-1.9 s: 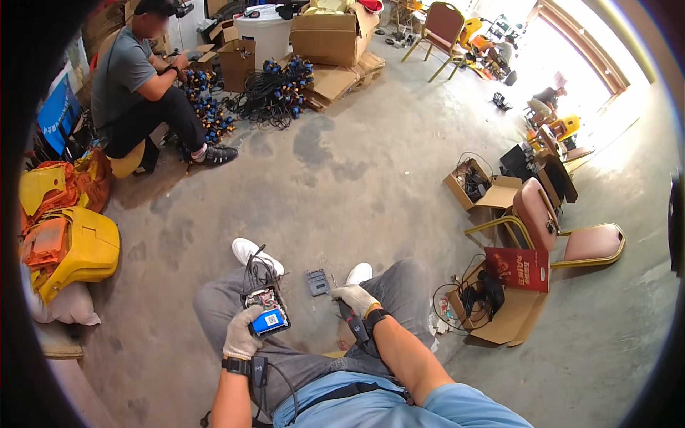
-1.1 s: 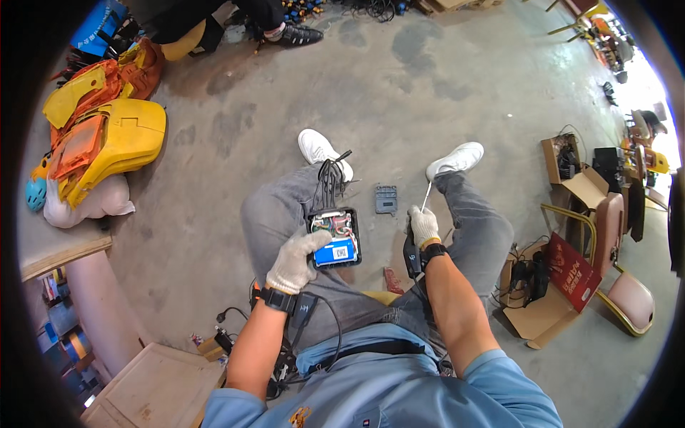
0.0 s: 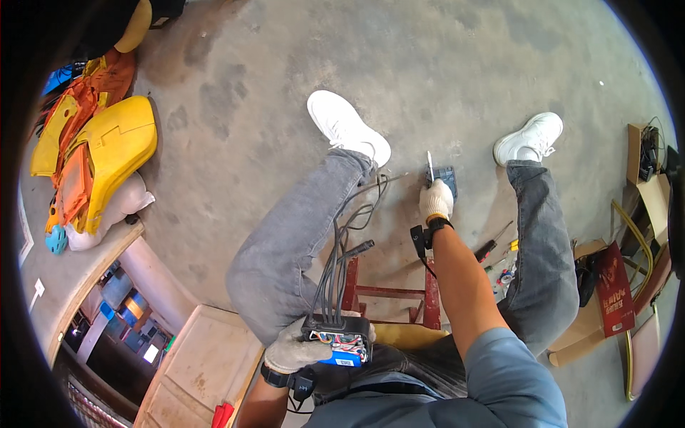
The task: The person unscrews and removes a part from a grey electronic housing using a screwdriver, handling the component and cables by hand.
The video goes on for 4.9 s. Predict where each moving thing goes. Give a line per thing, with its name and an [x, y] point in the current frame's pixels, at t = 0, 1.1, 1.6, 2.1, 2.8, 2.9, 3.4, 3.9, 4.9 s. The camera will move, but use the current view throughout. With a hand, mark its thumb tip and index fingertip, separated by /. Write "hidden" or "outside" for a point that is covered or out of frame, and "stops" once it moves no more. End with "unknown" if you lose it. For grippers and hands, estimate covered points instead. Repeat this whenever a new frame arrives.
black electronic housing with cables: [337, 340] [351, 308] [351, 289] [335, 317] [341, 315] [341, 311] [350, 310] [354, 303] [347, 318]
grey housing cover plate: [442, 182] [365, 414] [309, 403] [303, 393] [309, 392] [311, 387] [320, 386] [326, 376] [319, 396]
screwdriver with red and black handle: [432, 180] [457, 351] [401, 348] [393, 348] [399, 334] [399, 331] [407, 320] [408, 313] [420, 314]
left hand: [327, 356]/[344, 318] [310, 289]/[358, 281] [292, 271]/[349, 249] [296, 297]/[354, 283] [299, 308]/[353, 284] [313, 306]/[353, 281] [333, 337]/[362, 292] [344, 333]/[365, 282] [341, 334]/[363, 288]
right hand: [423, 189]/[431, 193] [445, 345]/[441, 324] [382, 343]/[377, 325] [365, 346]/[369, 324] [366, 331]/[382, 321] [364, 329]/[383, 317] [377, 317]/[393, 301] [379, 312]/[393, 282] [394, 310]/[395, 282]

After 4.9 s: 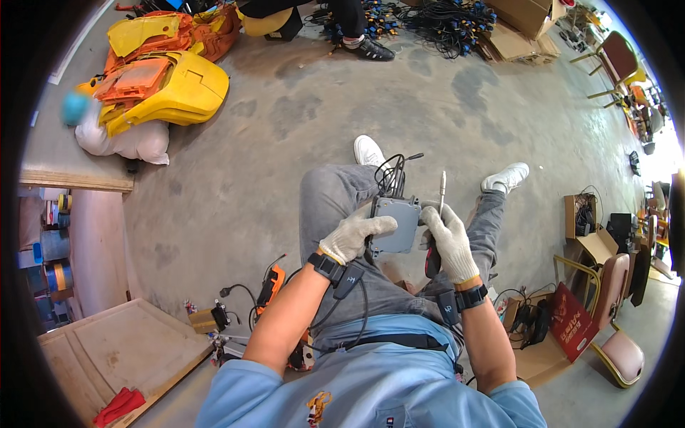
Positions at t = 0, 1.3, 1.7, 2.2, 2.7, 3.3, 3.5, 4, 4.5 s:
screwdriver with red and black handle: [438, 227] [433, 226] [434, 226] [436, 225] [425, 234] [425, 232] [432, 230] stops
left hand: [394, 220]/[403, 207] [406, 230]/[406, 212] [403, 229]/[400, 212] [404, 233]/[405, 219] [395, 217]/[404, 209] [398, 221]/[404, 214] [402, 235]/[405, 214] [401, 244]/[401, 218] [402, 234]/[405, 217]
right hand: [427, 211]/[421, 209] [419, 216]/[415, 206] [419, 218]/[415, 206] [418, 222]/[416, 208] [404, 230]/[404, 229] [408, 221]/[403, 214] [409, 232]/[409, 214] [407, 238]/[409, 213] [408, 228]/[411, 210]

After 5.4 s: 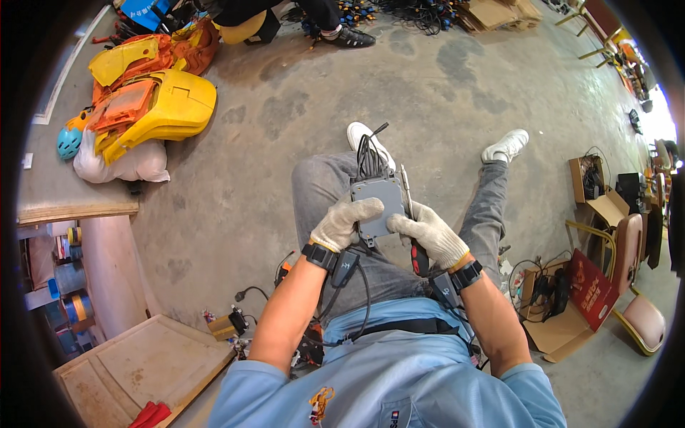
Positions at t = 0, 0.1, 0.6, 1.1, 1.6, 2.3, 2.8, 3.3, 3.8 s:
black electronic housing with cables: [377, 204] [377, 204] [377, 206] [377, 206] [377, 220] [370, 225] [381, 210] [383, 205] [384, 205]
grey housing cover plate: [379, 209] [379, 207] [379, 208] [379, 208] [378, 227] [373, 229] [384, 214] [388, 210] [390, 210]
screwdriver with red and black handle: [412, 223] [412, 221] [412, 226] [476, 186] [454, 215] [440, 227] [448, 174] [428, 189] [415, 191]
left hand: [378, 204]/[391, 191] [378, 204]/[392, 192] [377, 206]/[390, 192] [376, 206]/[388, 190] [386, 226]/[389, 221] [377, 228]/[378, 227] [388, 215]/[391, 203] [393, 210]/[395, 190] [398, 212]/[396, 194]
right hand: [390, 220]/[386, 215] [391, 221]/[388, 218] [390, 221]/[387, 223] [470, 163]/[467, 167] [449, 205]/[444, 213] [432, 212]/[429, 221] [433, 162]/[431, 167] [409, 194]/[411, 188] [411, 198]/[415, 193]

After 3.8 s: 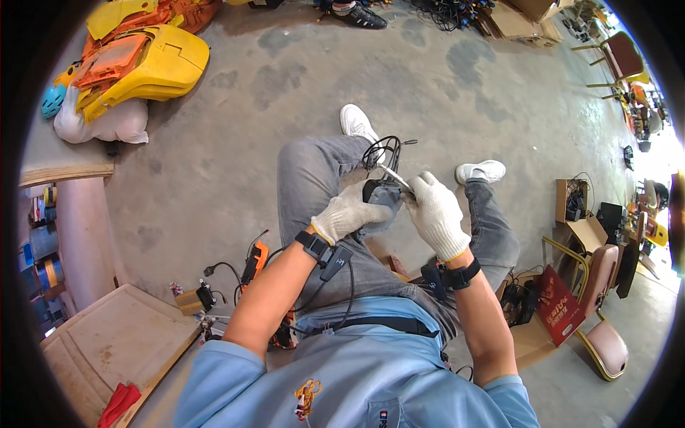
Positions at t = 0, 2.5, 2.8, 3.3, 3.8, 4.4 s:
black electronic housing with cables: [378, 200] [362, 197] [360, 197] [358, 196] [360, 194] [376, 188]
grey housing cover plate: [383, 207] [363, 201] [361, 201] [359, 201] [362, 199] [382, 192]
screwdriver with red and black handle: [411, 190] [427, 228] [421, 222] [415, 221] [417, 218] [453, 225]
left hand: [393, 211]/[390, 190] [369, 197]/[374, 187] [366, 197]/[371, 186] [367, 198]/[370, 185] [368, 195]/[372, 182] [387, 192]/[383, 177]
right hand: [406, 196]/[410, 192] [420, 226]/[413, 223] [415, 225]/[413, 218] [412, 225]/[411, 215] [417, 223]/[412, 215] [462, 251]/[456, 230]

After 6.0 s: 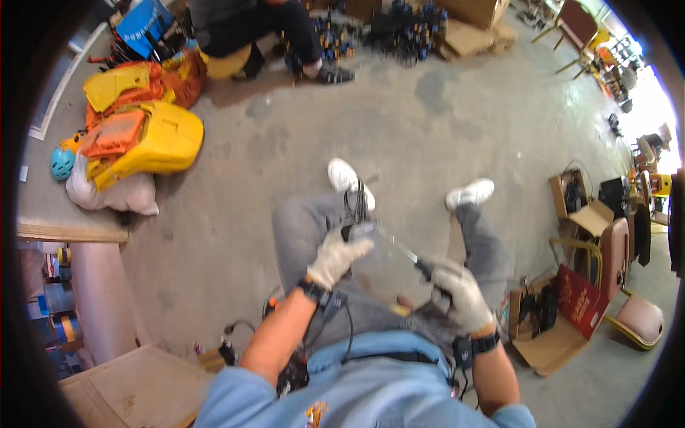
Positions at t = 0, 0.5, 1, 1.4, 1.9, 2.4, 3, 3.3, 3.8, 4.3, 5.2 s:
screwdriver with red and black handle: [420, 263] [422, 260] [420, 252] stops
left hand: [373, 244]/[371, 225] [374, 243]/[367, 226] [372, 243]/[362, 227] [370, 242]/[358, 227] [368, 240]/[354, 225] [364, 246]/[353, 231] [367, 241]/[353, 225] [368, 242]/[354, 228] [372, 241]/[359, 226] stops
right hand: [437, 277]/[425, 266] [441, 270]/[434, 260] [443, 258]/[448, 248] [444, 260]/[450, 250] [443, 260]/[446, 247] [433, 263]/[441, 245] [440, 256]/[450, 240] [437, 262]/[449, 246] [444, 259]/[460, 237] [441, 262]/[454, 242] [441, 260]/[454, 242]

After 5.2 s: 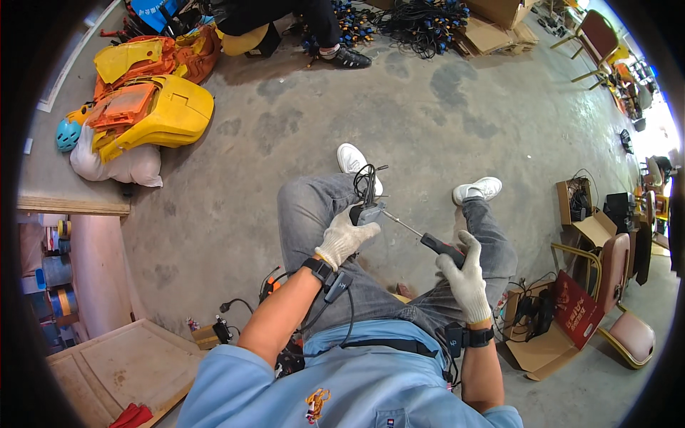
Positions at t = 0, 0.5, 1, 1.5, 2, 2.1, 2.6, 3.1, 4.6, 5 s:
grey housing cover plate: [369, 217] [371, 218] [369, 220] [362, 219] [355, 219] [356, 220] [355, 222] [356, 222] [368, 222] [370, 221]
left hand: [379, 227]/[369, 210] [378, 229]/[371, 211] [378, 229]/[368, 213] [372, 227]/[369, 212] [366, 226]/[361, 215] [366, 228]/[361, 215] [365, 229]/[362, 215] [363, 228]/[362, 216] [375, 231]/[367, 215] [377, 231]/[367, 215]
right hand: [447, 252]/[460, 235] [449, 253]/[464, 236] [443, 258]/[458, 241] [434, 256]/[452, 236] [434, 250]/[447, 237] [431, 252]/[443, 243] [430, 253]/[441, 247] [426, 259]/[440, 248] [442, 261]/[447, 247] [442, 260]/[450, 246]

